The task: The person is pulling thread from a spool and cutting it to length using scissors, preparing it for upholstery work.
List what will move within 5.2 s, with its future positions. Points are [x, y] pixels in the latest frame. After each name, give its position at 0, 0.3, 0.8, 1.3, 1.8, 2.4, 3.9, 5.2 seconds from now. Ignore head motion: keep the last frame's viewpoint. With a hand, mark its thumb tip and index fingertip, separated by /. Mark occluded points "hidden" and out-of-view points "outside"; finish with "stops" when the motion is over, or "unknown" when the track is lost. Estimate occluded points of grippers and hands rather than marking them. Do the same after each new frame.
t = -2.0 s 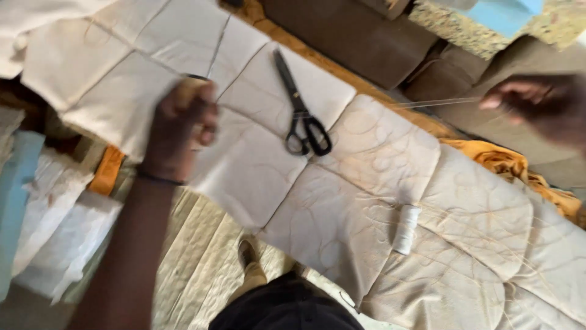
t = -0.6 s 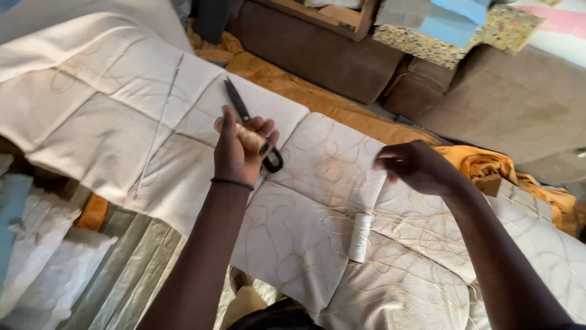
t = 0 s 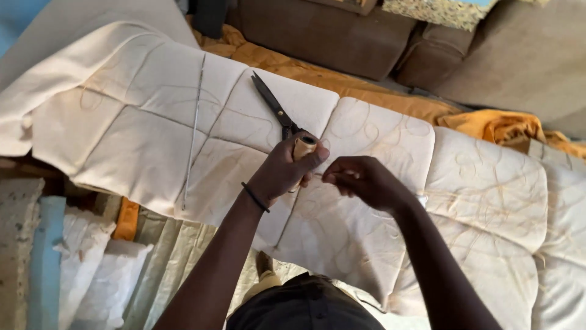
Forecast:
tan thread spool: [303, 148] [301, 152] [319, 174] [301, 169] [233, 124] [206, 120] [237, 79] [218, 130]
black scissors: [283, 117] [283, 117] [283, 117] [283, 117] [283, 117] [283, 117] [201, 169] [270, 148]
length of tan thread: [318, 174] [346, 159] [341, 182] [339, 184] [263, 157] [297, 153] [239, 120] hidden
left hand: [325, 151]/[322, 154] [318, 154]/[311, 159] [330, 192]/[330, 177] [307, 191]/[309, 161] [252, 130]/[246, 120] [215, 98]/[219, 100] [232, 61]/[234, 82] [227, 118]/[233, 147]
right hand: [331, 177]/[327, 177] [369, 156]/[368, 145] [357, 186]/[353, 184] [372, 173]/[381, 154] [276, 170]/[272, 169] [364, 205]/[387, 192] [197, 202]/[186, 220] [246, 164]/[267, 182]

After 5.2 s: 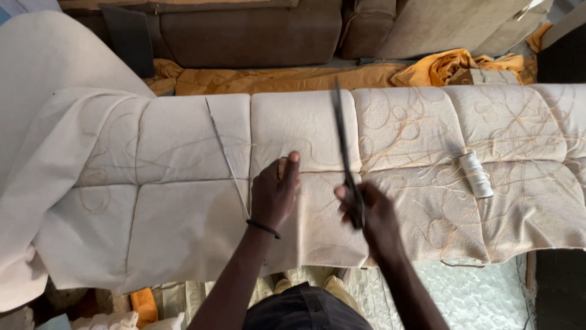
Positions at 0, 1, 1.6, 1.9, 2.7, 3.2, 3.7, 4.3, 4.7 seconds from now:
tan thread spool: [283, 169] [337, 194] [335, 186] [333, 154] [348, 137] [329, 145] [352, 151] [272, 157] [300, 177]
black scissors: [348, 165] [371, 145] stops
length of tan thread: hidden [356, 191] [360, 180] [389, 151] [380, 146] [398, 141] [402, 151] [349, 144] [412, 50]
left hand: [297, 153]/[297, 179] [358, 170]/[335, 206] [350, 199]/[340, 193] [350, 171]/[340, 165] [331, 112]/[340, 123] [332, 115]/[334, 127] [377, 151]/[360, 160] [240, 140]/[257, 146] [305, 148]/[301, 154]
right hand: [336, 190]/[349, 198] [341, 205]/[342, 179] [372, 173]/[370, 172] [435, 139]/[436, 136] [379, 151]/[372, 118] [419, 135]/[407, 133] [442, 86]/[445, 54] [411, 135]/[396, 138] [474, 10]/[463, 13]

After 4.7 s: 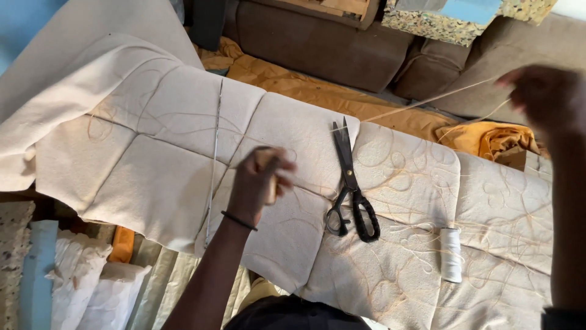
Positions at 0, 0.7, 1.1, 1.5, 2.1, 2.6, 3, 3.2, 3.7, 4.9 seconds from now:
tan thread spool: [268, 179] [320, 178] [305, 175] [306, 162] [273, 180] [316, 189] [290, 186] [272, 168] [248, 166] [277, 222]
length of tan thread: [426, 101] [350, 181] [396, 152] [319, 187] [353, 150] [342, 195] [325, 196] [326, 190] [404, 98] [411, 126]
left hand: [282, 155]/[280, 159] [340, 186]/[330, 175] [328, 187]/[317, 186] [326, 164]/[320, 176] [278, 153]/[281, 159] [333, 203]/[325, 201] [295, 157]/[298, 169] [253, 146]/[269, 155] [224, 148]/[237, 154] [300, 223]/[293, 230]
right hand: [515, 84]/[502, 83] [370, 172]/[361, 173] [457, 122]/[456, 116] [319, 202]/[310, 176] [416, 151]/[404, 150] [352, 181]/[346, 142] [348, 198]/[345, 201] [357, 202]/[351, 206] [479, 61]/[476, 65] [461, 81]/[458, 75]

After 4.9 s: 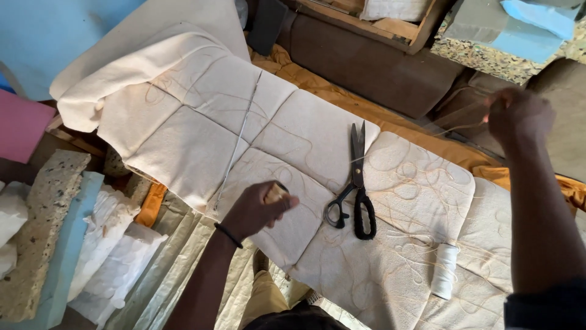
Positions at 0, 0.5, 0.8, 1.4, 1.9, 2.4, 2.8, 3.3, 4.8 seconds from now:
tan thread spool: [275, 194] [290, 183] [255, 165] [276, 142] [264, 142] [258, 105] [266, 161] [259, 174] [255, 120]
black scissors: [357, 179] [357, 179] [357, 179] [355, 175] [356, 210] [325, 270] [324, 186] [314, 140] [501, 101]
length of tan thread: [421, 135] [315, 189] [356, 155] [348, 150] [295, 164] [300, 163] [294, 176] [277, 176] [362, 139]
left hand: [295, 200]/[288, 206] [310, 168]/[308, 183] [228, 147]/[251, 156] [301, 139]/[282, 144] [271, 121]/[275, 130] [278, 119]/[261, 93] [274, 140]/[288, 144] [267, 156]/[287, 151] [232, 106]/[250, 109]
right hand: [485, 105]/[484, 98] [324, 192]/[315, 184] [393, 160]/[396, 142] [323, 217]/[354, 194] [330, 228]/[357, 211] [298, 313]/[325, 279] [291, 214]/[319, 189] [275, 177]/[314, 141] [461, 144]/[501, 112]

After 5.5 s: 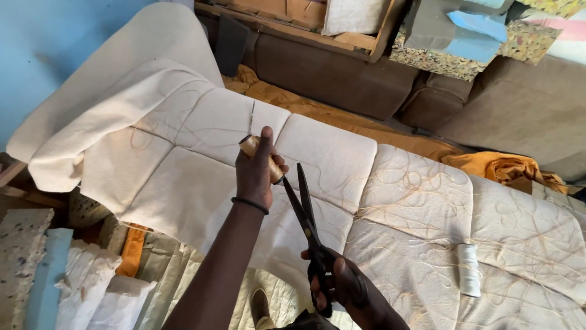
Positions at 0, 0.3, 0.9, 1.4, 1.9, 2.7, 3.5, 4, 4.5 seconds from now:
tan thread spool: [263, 159] [261, 166] [247, 179] [262, 181] [277, 189] [274, 205] [274, 227] [277, 223] [245, 191]
black scissors: [312, 238] [305, 241] [301, 244] [299, 236] [308, 233] [338, 216] [296, 155] [303, 154] [303, 154]
length of tan thread: [293, 182] [288, 187] [270, 178] [281, 184] [295, 189] [305, 217] [292, 224] [304, 226] [296, 210]
left hand: [267, 128]/[269, 148] [262, 148]/[260, 150] [246, 154]/[255, 158] [257, 154]/[273, 169] [284, 165]/[286, 177] [281, 182]/[285, 206] [271, 199]/[289, 215] [262, 199]/[286, 209] [249, 172]/[256, 188]
right hand: [340, 259]/[302, 257] [322, 259]/[294, 256] [323, 269]/[293, 262] [302, 274]/[292, 252] [318, 267]/[297, 245] [340, 235]/[324, 227] [304, 191]/[309, 163] [306, 198]/[297, 190] [326, 220]/[319, 230]

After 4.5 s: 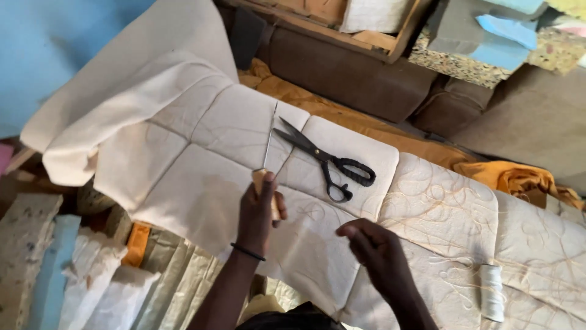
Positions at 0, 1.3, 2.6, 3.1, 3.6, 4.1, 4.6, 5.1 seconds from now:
tan thread spool: [268, 194] [172, 102] [111, 54] [116, 58] [58, 22] hidden hidden hidden
length of tan thread: [316, 215] [289, 181] [206, 121] [204, 117] [232, 125] [318, 206] [392, 287] [434, 252]
left hand: [269, 172]/[275, 189] [188, 112]/[188, 112] [139, 80]/[131, 68] [142, 80]/[126, 64] [193, 126]/[216, 152] [284, 249]/[312, 226] [303, 188]/[301, 188] unknown
right hand: [348, 228]/[338, 237] [192, 104]/[191, 114] [142, 64]/[147, 72] [164, 76]/[167, 85] [208, 132]/[205, 133] [321, 221]/[312, 215] outside outside

